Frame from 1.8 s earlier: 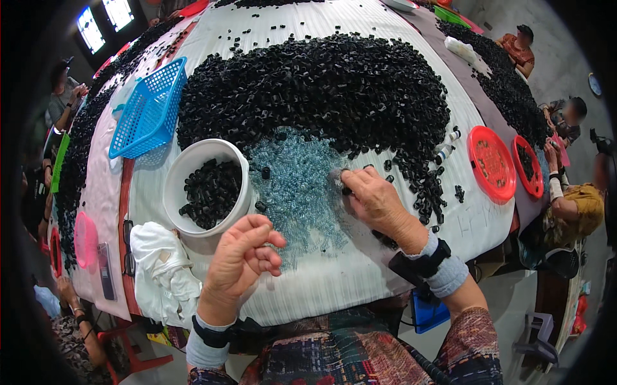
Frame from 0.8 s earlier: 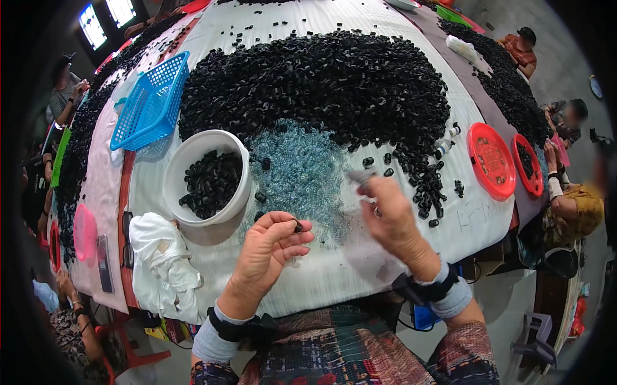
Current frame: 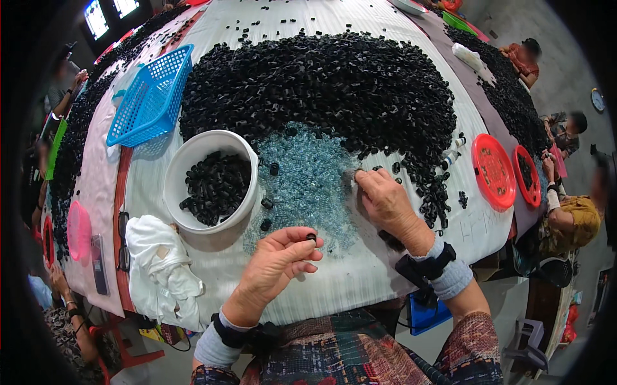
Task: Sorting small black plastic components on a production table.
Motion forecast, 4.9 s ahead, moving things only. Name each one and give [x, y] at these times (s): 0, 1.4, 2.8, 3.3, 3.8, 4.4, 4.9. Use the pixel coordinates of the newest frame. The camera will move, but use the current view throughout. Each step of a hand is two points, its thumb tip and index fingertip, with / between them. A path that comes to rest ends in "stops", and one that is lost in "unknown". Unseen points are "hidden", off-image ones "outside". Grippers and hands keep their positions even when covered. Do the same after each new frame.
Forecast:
small black plastic cap: [311, 237] [332, 242] [325, 238] [330, 236] [334, 239] stops
left hand: [307, 243]/[312, 232] [332, 250]/[330, 235] [324, 246]/[323, 235] [328, 245]/[329, 234] [332, 249]/[331, 235] [339, 251]/[337, 238] [337, 248]/[337, 241]
right hand: [367, 191]/[357, 178] [342, 242]/[339, 216] [402, 201]/[400, 189] [382, 212]/[385, 203] [379, 214]/[377, 205] [348, 235]/[351, 215] [345, 239]/[350, 230]

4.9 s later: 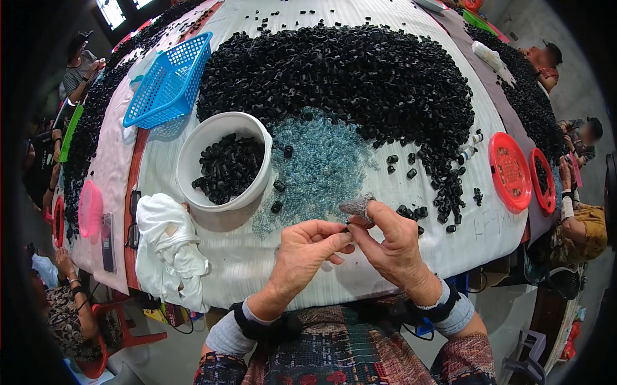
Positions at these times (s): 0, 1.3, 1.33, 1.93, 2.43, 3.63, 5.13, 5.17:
small black plastic cap: [346, 230] [350, 232] [350, 232] [352, 237] [246, 170] hidden hidden hidden
small black plastic cap: hidden hidden hidden hidden [415, 173] [339, 225] [333, 230] [334, 231]
left hand: [346, 235]/[347, 229] [342, 236]/[350, 233] [342, 235]/[350, 233] [342, 231]/[351, 234] [233, 175]/[253, 175] [327, 220]/[335, 211] [330, 235]/[334, 228] [331, 235]/[334, 228]
right hand: [355, 226]/[360, 217] [344, 246]/[356, 230] [345, 245]/[357, 230] [346, 246]/[358, 234] [411, 184]/[413, 157] [362, 223]/[359, 190] [377, 224]/[373, 206] [379, 223]/[374, 204]

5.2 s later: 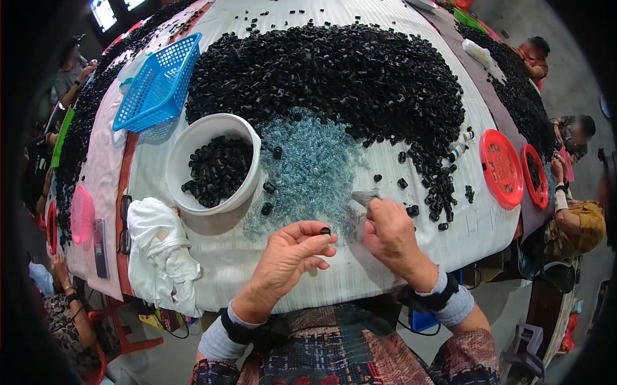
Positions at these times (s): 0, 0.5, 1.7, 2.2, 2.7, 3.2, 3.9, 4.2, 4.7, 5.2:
small black plastic cap: [325, 231] [343, 235] [343, 235] [341, 232] [336, 233] [338, 233] stops
left hand: [322, 236]/[326, 228] [341, 244]/[340, 230] [344, 243]/[343, 230] [340, 241]/[340, 229] [337, 242]/[338, 229] [337, 242]/[338, 227] [342, 245]/[343, 230] [341, 245]/[342, 230] stops
right hand: [370, 222]/[365, 203] [360, 243]/[353, 221] [358, 235]/[355, 222] [361, 233]/[361, 222] [350, 233]/[353, 228] [353, 238]/[355, 230] [355, 236]/[354, 223] [354, 234]/[353, 221] [356, 234]/[352, 220] [360, 230]/[359, 216]

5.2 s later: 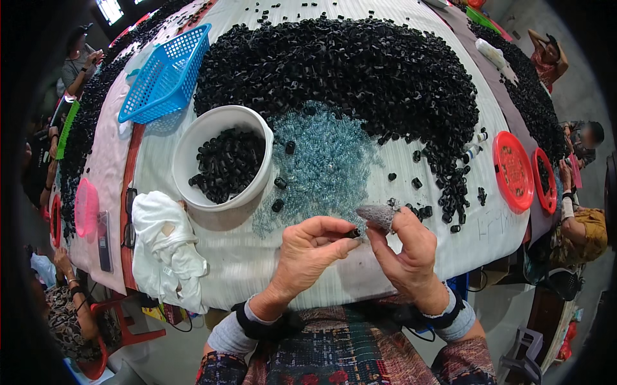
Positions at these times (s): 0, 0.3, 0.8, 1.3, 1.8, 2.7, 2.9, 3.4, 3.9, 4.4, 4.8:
small black plastic cap: [354, 233] [355, 232] [354, 233] [344, 225] [339, 221] [345, 225] [345, 228] [350, 225] stops
left hand: [351, 245]/[350, 227] [352, 243]/[351, 224] [354, 241]/[354, 226] [342, 234]/[343, 222] [336, 231]/[338, 219] [342, 235]/[343, 225] [342, 236]/[343, 226] [349, 235]/[348, 224] [353, 236]/[351, 224] [350, 239]/[349, 227] [347, 228]/[347, 225]
right hand: [374, 230]/[374, 216] [372, 232]/[371, 218] [370, 242]/[367, 229] [400, 205]/[391, 188] [393, 182]/[388, 173] [395, 186]/[392, 177] [395, 189]/[390, 183] [386, 205]/[378, 192] [366, 224]/[364, 206] [363, 228]/[360, 213] [361, 226]/[362, 219]

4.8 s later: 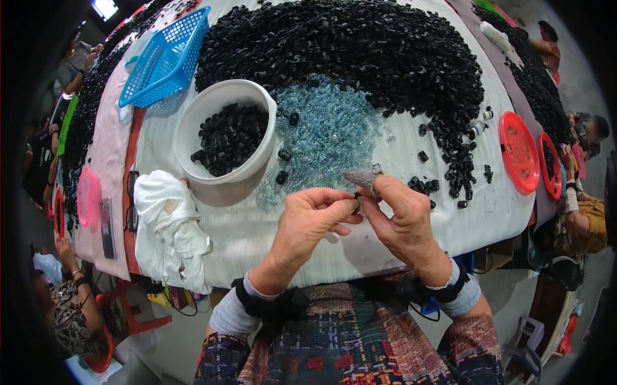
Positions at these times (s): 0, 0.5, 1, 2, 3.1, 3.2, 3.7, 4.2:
small black plastic cap: [357, 199] [354, 205] [352, 207] [368, 206] hidden hidden hidden hidden
small black plastic cap: hidden hidden hidden hidden [377, 173] [346, 186] [314, 186] hidden
left hand: [352, 199]/[352, 198] [346, 200]/[352, 196] [345, 199]/[355, 199] [359, 206]/[364, 206] [291, 164]/[294, 154] [332, 189]/[333, 179] [313, 191]/[320, 179] [329, 198]/[332, 187]
right hand: [366, 198]/[367, 190] [362, 206]/[362, 191] [348, 222]/[354, 194] [358, 214]/[373, 202] [379, 184]/[383, 150] [349, 199]/[350, 165] [405, 140]/[403, 126] [394, 155]/[394, 140]

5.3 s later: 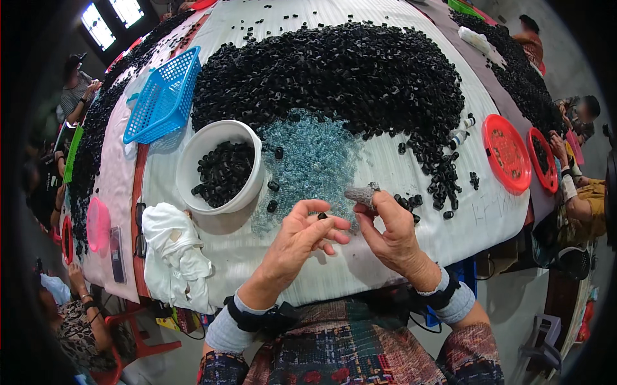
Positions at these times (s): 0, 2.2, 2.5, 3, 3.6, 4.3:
small black plastic cap: [322, 217] [341, 221] [324, 213] [326, 222] [328, 221] [322, 220]
left hand: [330, 218]/[332, 210] [337, 227]/[340, 217] [321, 221]/[324, 212] [322, 229]/[325, 219] [326, 227]/[328, 219] [317, 226]/[319, 219]
right hand: [363, 214]/[360, 199] [368, 221]/[357, 210] [394, 204]/[387, 187] [412, 216]/[409, 208] [432, 182]/[424, 165] [405, 173]/[394, 153]

